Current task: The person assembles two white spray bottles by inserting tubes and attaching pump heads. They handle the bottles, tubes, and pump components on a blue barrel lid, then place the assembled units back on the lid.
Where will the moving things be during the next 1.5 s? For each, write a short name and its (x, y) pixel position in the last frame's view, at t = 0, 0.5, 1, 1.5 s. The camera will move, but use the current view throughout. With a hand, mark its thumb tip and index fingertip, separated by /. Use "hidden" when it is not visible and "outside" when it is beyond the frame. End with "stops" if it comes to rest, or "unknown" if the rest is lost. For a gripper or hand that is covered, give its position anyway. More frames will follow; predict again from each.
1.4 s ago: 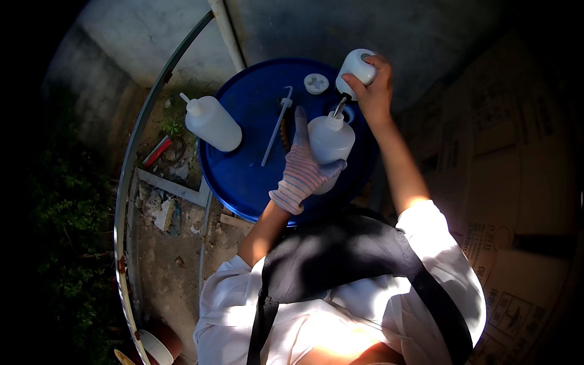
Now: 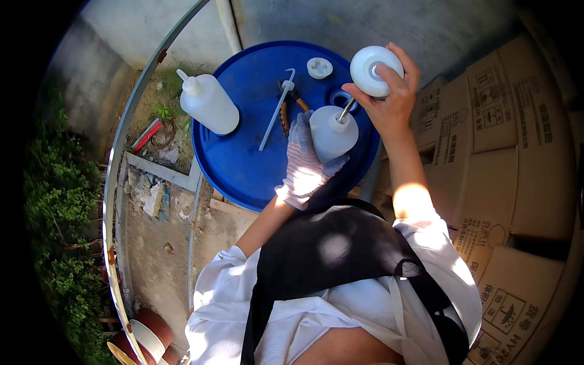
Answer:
white electric pump dispenser with metal spout and hose: (375, 71) (384, 89) stops
left hand: (344, 159)/(303, 115) (345, 168)/(294, 129) (282, 187)/(250, 173) (275, 182)/(243, 171)
right hand: (343, 87)/(375, 65) (353, 95)/(402, 76) (364, 93)/(411, 80) (367, 91)/(414, 84)

